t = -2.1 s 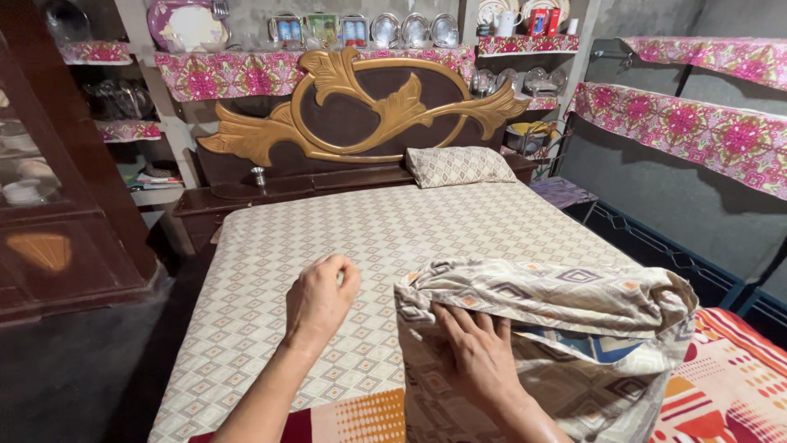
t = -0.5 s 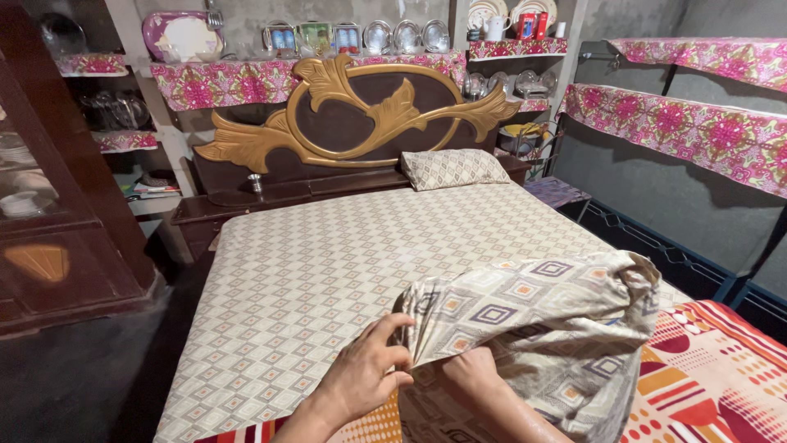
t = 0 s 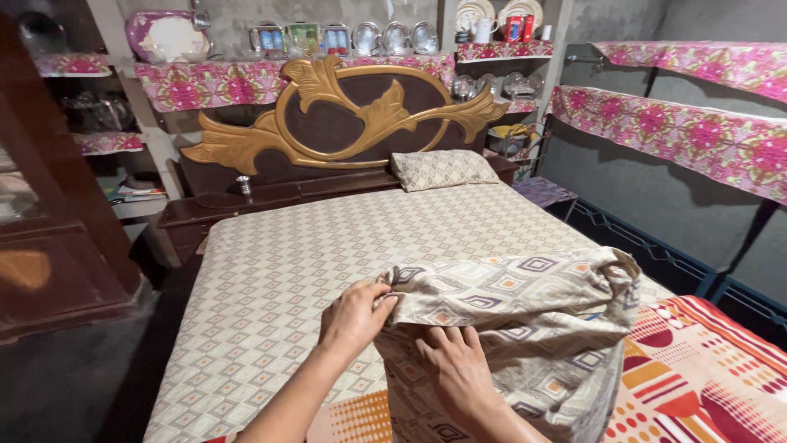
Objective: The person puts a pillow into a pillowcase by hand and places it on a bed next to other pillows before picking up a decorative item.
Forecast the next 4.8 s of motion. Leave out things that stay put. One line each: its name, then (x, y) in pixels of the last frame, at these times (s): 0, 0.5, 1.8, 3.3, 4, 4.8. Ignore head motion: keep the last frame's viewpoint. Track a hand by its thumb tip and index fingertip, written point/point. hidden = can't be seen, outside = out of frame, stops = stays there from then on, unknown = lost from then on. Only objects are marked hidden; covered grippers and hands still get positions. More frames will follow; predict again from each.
pillow in diamond-patterned pillowcase: (510, 363) (491, 373) (516, 375) (558, 314) (584, 315) (615, 279)
left hand: (393, 299)/(388, 287) (376, 295)/(376, 282) (434, 336)/(437, 331) (380, 217)/(385, 212) (363, 201)/(370, 195) (445, 187)/(451, 188)
right hand: (435, 364)/(422, 339) (524, 335)/(535, 326) (623, 333)/(608, 317) (631, 211)/(614, 204) (693, 225)/(688, 230) (730, 333)/(703, 321)

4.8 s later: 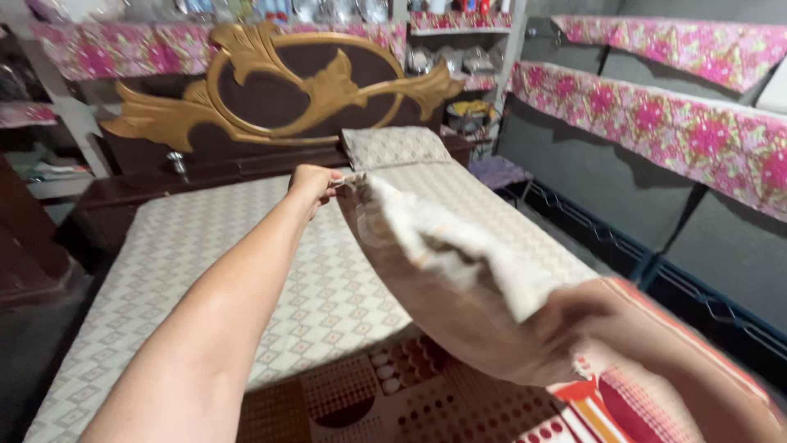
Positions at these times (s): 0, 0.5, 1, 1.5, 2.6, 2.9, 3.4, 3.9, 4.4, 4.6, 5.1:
pillow in diamond-patterned pillowcase: (461, 283) (368, 412) (369, 399) (383, 364) (383, 364) (383, 364) (388, 365) (370, 340) (272, 367) (166, 427) outside
left hand: (334, 176)/(342, 177) (277, 321)/(285, 301) (309, 380)/(301, 361) (373, 399)/(362, 378) (343, 371)/(321, 357) (300, 402)/(263, 398) (283, 426)/(253, 440) (264, 394)/(241, 403) (120, 438)/outside outside outside
right hand: (567, 338)/(545, 325) outside (420, 395)/(422, 373) (422, 360)/(429, 338) (440, 360)/(446, 337) (449, 369)/(452, 345) (473, 352)/(480, 339) (451, 326)/(460, 313) (374, 303)/(391, 278) (325, 315)/(348, 279) (232, 335)/(262, 290)

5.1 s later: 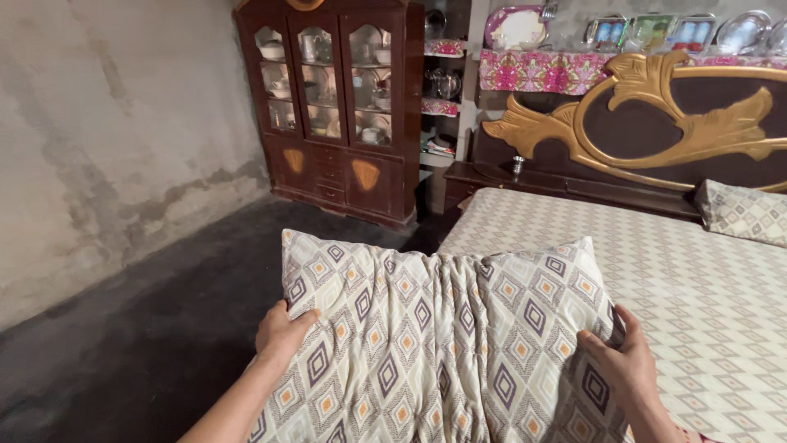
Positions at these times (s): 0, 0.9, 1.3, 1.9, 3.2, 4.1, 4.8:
pillow in diamond-patterned pillowcase: (443, 351) (378, 284) (329, 266) (309, 245) (447, 163) (535, 157) (566, 170)
left hand: (317, 314)/(299, 311) (294, 274)/(286, 275) (264, 259)/(256, 261) (259, 240)/(256, 242) (412, 180)/(408, 180) (498, 193)/(499, 193) (525, 205)/(527, 202)
right hand: (580, 334)/(619, 308) (507, 285)/(539, 265) (455, 273)/(488, 257) (428, 265)/(460, 254) (515, 194)/(541, 192) (593, 209)/(618, 198) (603, 201)/(624, 200)

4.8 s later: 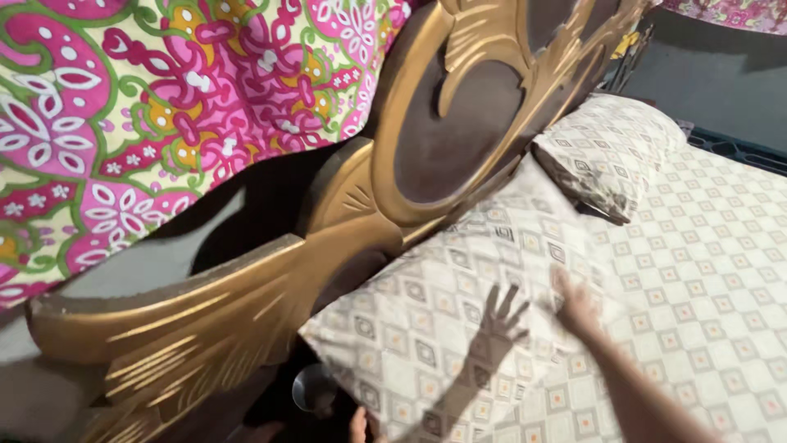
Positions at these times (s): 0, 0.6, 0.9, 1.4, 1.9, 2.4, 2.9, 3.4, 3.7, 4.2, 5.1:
pillow in diamond-patterned pillowcase: (467, 308) (461, 304) (469, 308) (483, 312) (483, 312) (483, 312) (473, 325) (462, 322) (470, 323) (454, 346) outside
small steel cup: (316, 390) (295, 384) (310, 379) (327, 409) outside outside outside outside outside outside hidden
left hand: (395, 408)/(373, 383) (303, 391)/(275, 376) (320, 390)/(310, 383) (335, 392)/(321, 393) outside outside (403, 373)/(388, 358) (369, 347)/(354, 359) (372, 357)/(372, 370) (341, 391)/(326, 387) outside
right hand: (544, 294)/(560, 263) (522, 352)/(553, 339) (511, 344)/(525, 343) (525, 381)/(540, 357) outside outside outside/(577, 386) outside/(590, 394) outside/(591, 396) outside/(648, 413) outside

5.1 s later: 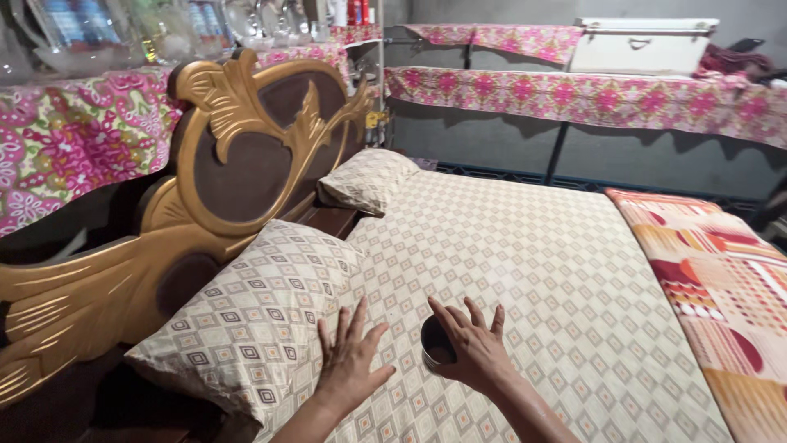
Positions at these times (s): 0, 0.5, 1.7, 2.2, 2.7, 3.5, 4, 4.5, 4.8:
small steel cup: (439, 341) (486, 435) outside outside outside hidden hidden hidden hidden
left hand: (390, 373)/(384, 321) outside/(469, 393) outside outside outside unknown
right hand: (433, 370)/(434, 298) outside/(481, 379) outside outside unknown

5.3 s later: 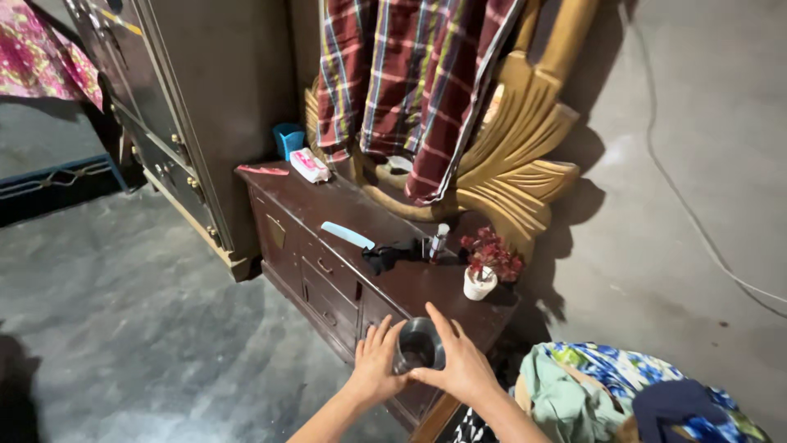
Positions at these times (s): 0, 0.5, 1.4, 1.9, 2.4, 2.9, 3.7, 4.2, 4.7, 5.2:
small steel cup: (418, 347) (440, 292) (417, 285) (417, 285) (417, 285) (417, 285) hidden hidden hidden hidden
red plant in white pot: (482, 276) (482, 276) (482, 276) (475, 286) (441, 261) (316, 283) outside outside hidden hidden
left hand: (413, 383)/(401, 324) (423, 335)/(412, 292) (424, 320)/(413, 286) (423, 319)/(422, 299) (428, 304)/(408, 264) (328, 332)/(294, 292) outside outside unknown
right hand: (417, 378)/(432, 303) (437, 309)/(448, 270) (466, 312)/(468, 306) (480, 305)/(484, 303) (464, 276)/(465, 274) (342, 301)/(330, 294) outside outside outside unknown

